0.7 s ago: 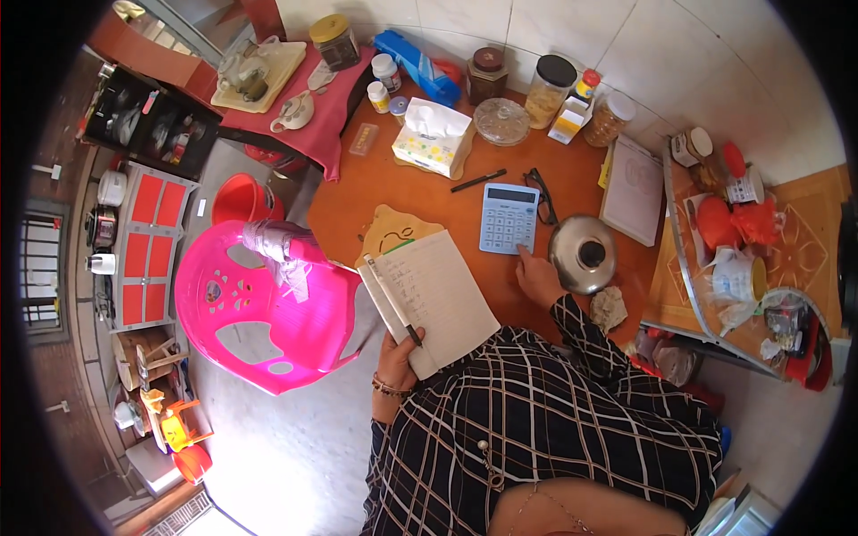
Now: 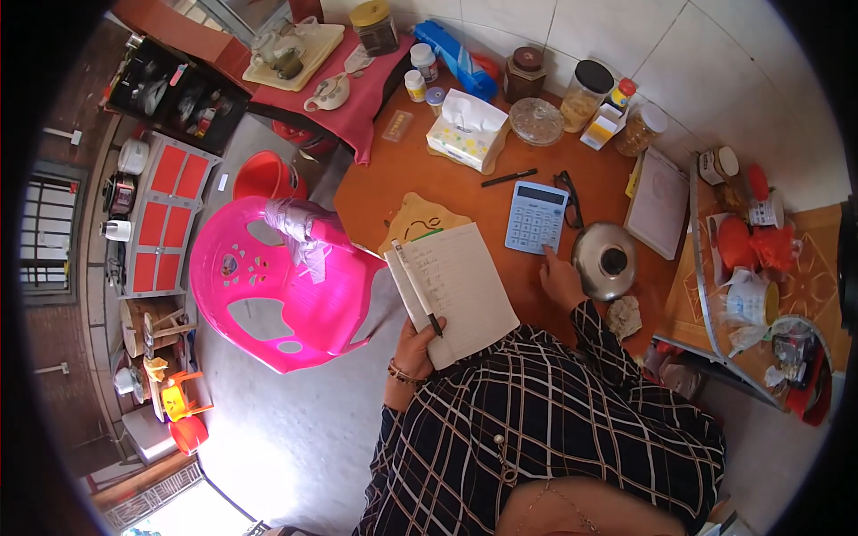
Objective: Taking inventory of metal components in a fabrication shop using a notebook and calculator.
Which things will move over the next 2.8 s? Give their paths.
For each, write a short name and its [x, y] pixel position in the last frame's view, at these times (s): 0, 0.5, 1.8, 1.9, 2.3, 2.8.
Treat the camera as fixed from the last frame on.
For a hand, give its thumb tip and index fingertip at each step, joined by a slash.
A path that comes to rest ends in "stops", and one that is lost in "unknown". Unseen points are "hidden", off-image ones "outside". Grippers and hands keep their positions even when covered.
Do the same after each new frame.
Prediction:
right hand: [545, 268]/[548, 246] [544, 267]/[546, 247] [542, 268]/[546, 249] [542, 269]/[546, 249] [538, 264]/[542, 246] [516, 256]/[517, 238]

